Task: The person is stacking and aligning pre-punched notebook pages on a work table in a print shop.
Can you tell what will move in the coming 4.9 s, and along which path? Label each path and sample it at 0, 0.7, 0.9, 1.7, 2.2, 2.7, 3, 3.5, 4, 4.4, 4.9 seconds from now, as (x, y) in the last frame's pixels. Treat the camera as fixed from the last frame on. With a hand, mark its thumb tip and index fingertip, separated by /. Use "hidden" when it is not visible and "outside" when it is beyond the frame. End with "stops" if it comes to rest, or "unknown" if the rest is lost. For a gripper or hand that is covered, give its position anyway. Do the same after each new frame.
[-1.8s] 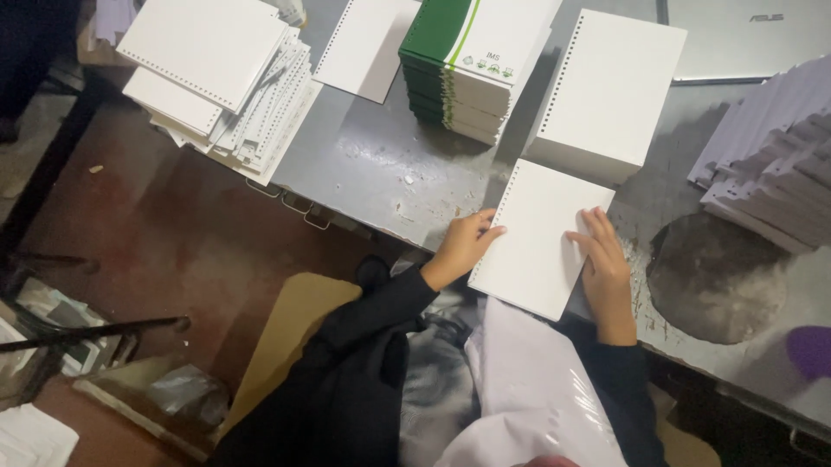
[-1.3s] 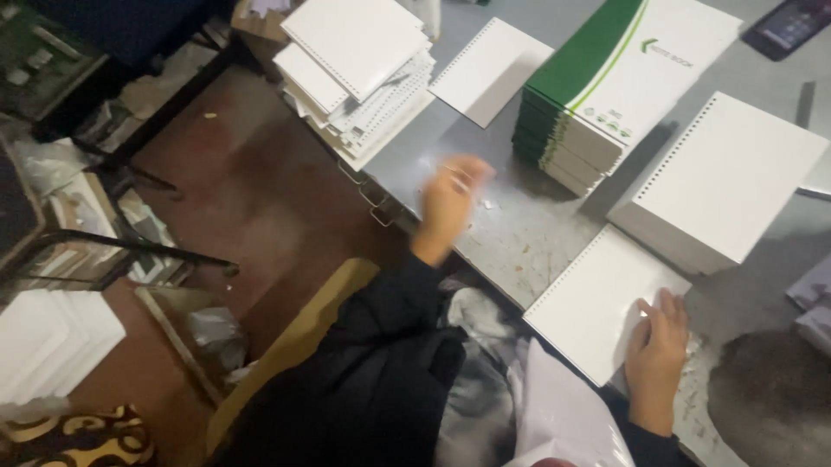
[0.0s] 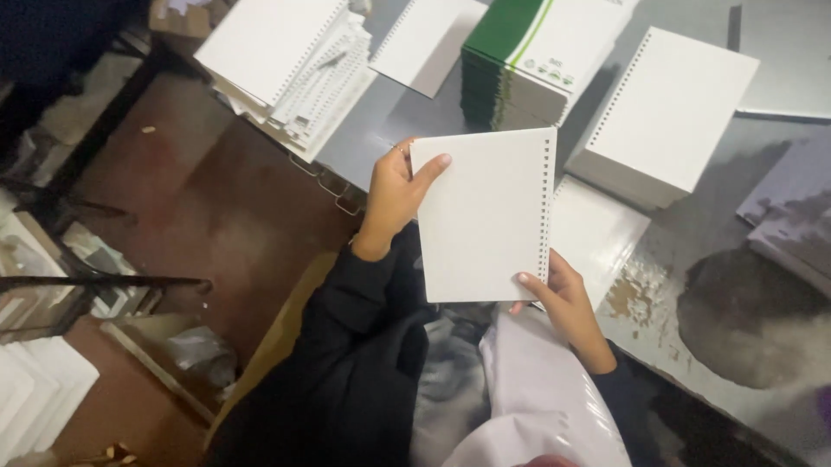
white punched sheet: (483, 215) (544, 271) (548, 279) (573, 254) (598, 256) (649, 272) (738, 292) (670, 284) (593, 260) (584, 285) (584, 285)
white punched sheet: hidden hidden hidden hidden (570, 212) (577, 215) (584, 221) (583, 217) (520, 158) (561, 182) (676, 309)
white punched sheet: hidden hidden hidden hidden (551, 196) (533, 183) (522, 180) (516, 169) (427, 127) (486, 150) (554, 193)
left hand: (453, 158)/(441, 150) (477, 289)/(485, 248) (469, 263)/(472, 273) (490, 264)/(497, 253) (519, 261)/(501, 270) (494, 255)/(499, 238) (494, 256)/(496, 233) (488, 253)/(488, 230) (433, 225)/(424, 200) (467, 247)/(463, 220) (489, 240)/(491, 220)
right hand: (519, 274)/(517, 254) (616, 254)/(611, 242) (625, 260)/(624, 245) (717, 289)/(639, 230) (630, 272)/(637, 254) (688, 294)/(687, 280) (729, 313)/(721, 296) (695, 296)/(673, 276) (619, 266)/(626, 243) (618, 261)/(630, 236) (710, 321)/(693, 294)

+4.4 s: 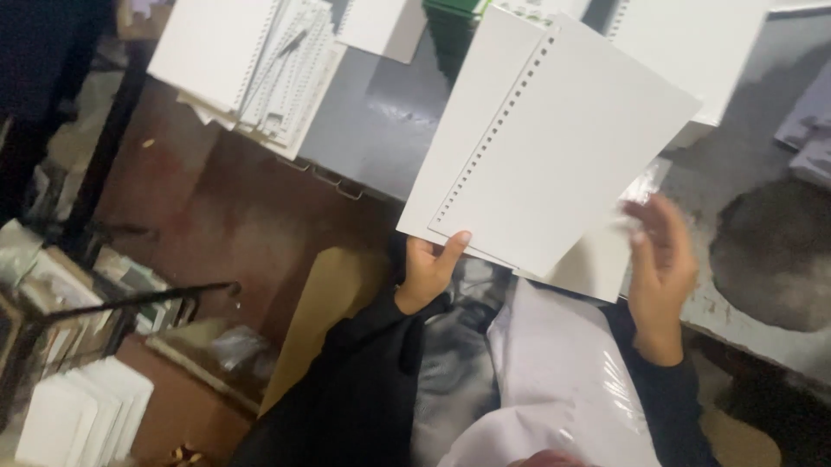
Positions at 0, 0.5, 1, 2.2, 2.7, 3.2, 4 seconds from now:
white punched sheet: (561, 145) (715, 266) (613, 201) (692, 176) (592, 221) (598, 211) (598, 211)
white punched sheet: (470, 123) (557, 156) (520, 154) (478, 133) (485, 128) (577, 183) (581, 260)
left hand: (465, 235)/(457, 206) (490, 221)/(491, 195) (480, 235)/(482, 208) (430, 220)/(422, 201) (444, 216)/(437, 196) (522, 272)/(500, 221) (485, 199)/(526, 199)
right hand: (637, 228)/(648, 196) (753, 276)/(731, 245) (636, 248)/(625, 245) (661, 273)/(700, 230) (606, 282)/(635, 245) (588, 264)/(603, 229) (631, 246)/(628, 239)

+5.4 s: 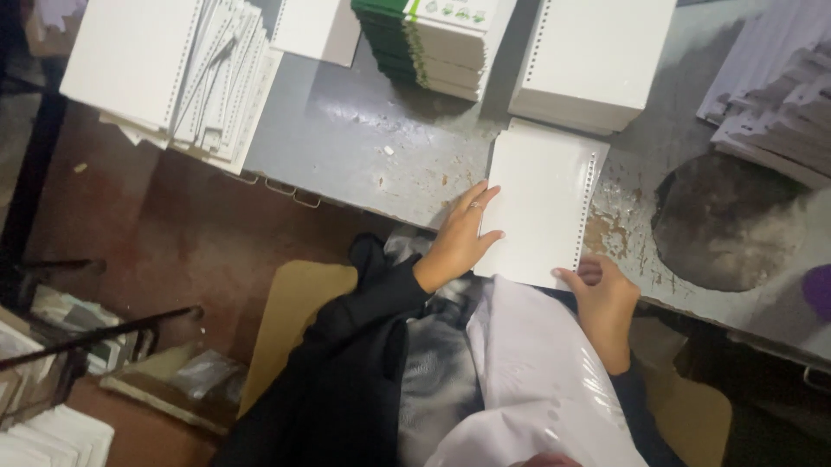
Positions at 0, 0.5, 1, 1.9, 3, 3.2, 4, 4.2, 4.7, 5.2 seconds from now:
thin bundle of white punched sheets: hidden hidden hidden (548, 232) (575, 214) (578, 207) (611, 0) (596, 31) stops
white punched sheet: (540, 208) (665, 243) (591, 241) (549, 229) hidden hidden hidden hidden hidden hidden
thick bundle of white punched sheets: hidden hidden hidden hidden hidden hidden hidden hidden (147, 36) (155, 52)
left hand: (499, 234)/(495, 187) (470, 208)/(473, 177) (542, 245)/(542, 229) (501, 242)/(499, 201) (525, 220)/(522, 189) (511, 212)/(510, 192) (407, 164)/(420, 152) (197, 127)/(213, 117) (110, 75)/(65, 51) (144, 108)/(93, 95)
right hand: (556, 271)/(582, 262) (742, 304)/(764, 290) (613, 204)/(658, 167) (584, 274)/(584, 287) (572, 228)/(605, 198) (576, 228)/(588, 220) (644, 48)/(644, 56) (628, 37)/(669, 47) (228, 87)/(213, 106) (187, 85)/(216, 86)

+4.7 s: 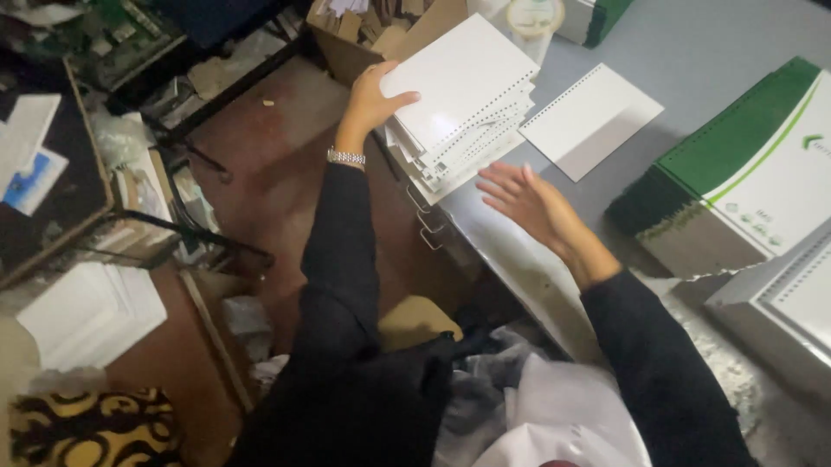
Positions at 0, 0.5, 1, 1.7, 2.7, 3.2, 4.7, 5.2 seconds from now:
thick bundle of white punched sheets: (457, 84) (462, 101) (524, 237) (738, 444) (684, 407) (706, 463) (675, 406) (687, 387)
left hand: (416, 96)/(396, 63) (429, 133)/(399, 103) (447, 217)/(462, 213) (678, 448)/(702, 368) (680, 398)/(630, 379) (688, 404)/(706, 419) (653, 383)/(633, 350) (663, 376)/(653, 357)
right hand: (525, 168)/(488, 166) (467, 134)/(472, 139) (515, 290)/(547, 256) (681, 461)/(796, 439) (698, 443)/(694, 432) outside (679, 446)/(726, 435) outside

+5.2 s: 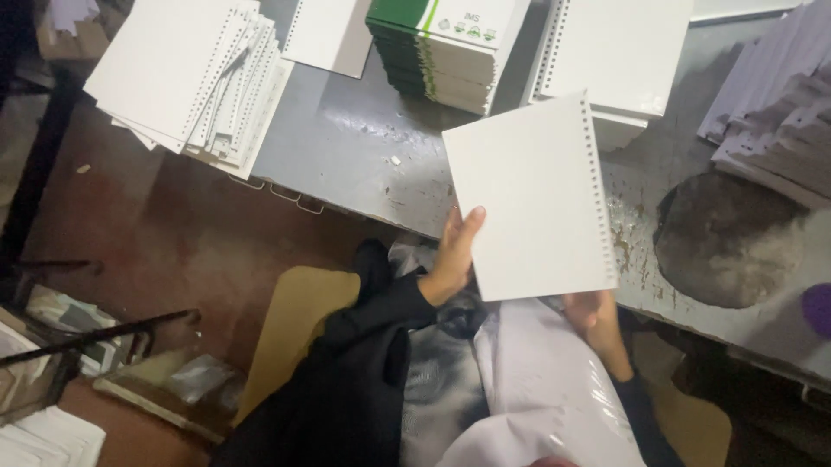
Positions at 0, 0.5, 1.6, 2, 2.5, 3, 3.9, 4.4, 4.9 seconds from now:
thick bundle of white punched sheets: (532, 197) (559, 267) (578, 210) (556, 229) (544, 243) (545, 240) (555, 239) (560, 241) (560, 243)
left hand: (489, 202)/(487, 189) (412, 160)/(503, 199) (532, 228)/(518, 180) (511, 216)/(506, 204) (489, 214)/(486, 215) (489, 207)/(487, 203) (477, 207)/(490, 205) (488, 212)/(486, 205) (485, 203)/(489, 202)
right hand: (584, 316)/(584, 263) (627, 276)/(620, 256) (564, 241)/(631, 210) (575, 234)/(597, 216) (573, 241)/(589, 230) (592, 246)/(599, 231) (593, 257)/(620, 237) (603, 255)/(629, 234) (602, 258)/(629, 236)

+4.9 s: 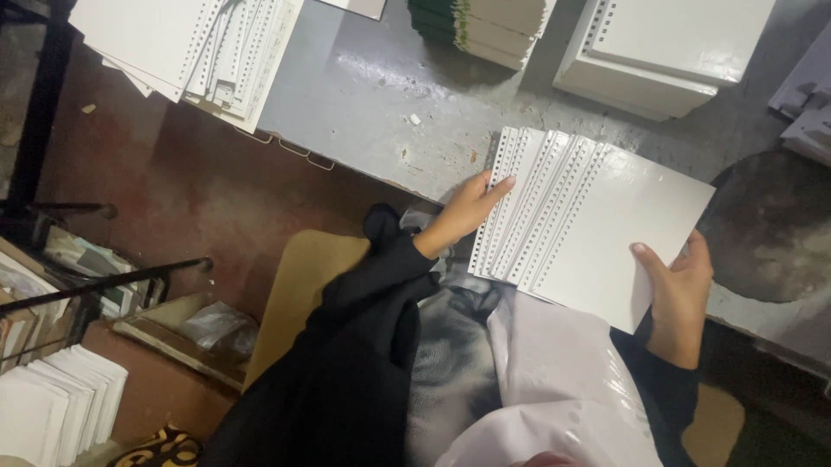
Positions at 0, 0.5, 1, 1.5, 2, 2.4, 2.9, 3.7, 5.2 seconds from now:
thick bundle of white punched sheets: (593, 227) (585, 225) (580, 234) (629, 207) (616, 221) (663, 163) outside outside outside
left hand: (513, 181)/(516, 178) (523, 196)/(519, 179) (570, 227)/(529, 193) (556, 235)/(553, 177) (569, 242)/(544, 188) (594, 210)/(544, 145) outside outside (623, 86)/outside
right hand: (639, 245)/(672, 221) (626, 239)/(643, 216) (602, 242)/(643, 213) (626, 238)/(687, 202) (621, 249)/(687, 184) (632, 221)/(659, 191) outside/(774, 6) outside/(794, 5) (757, 98)/(738, 62)

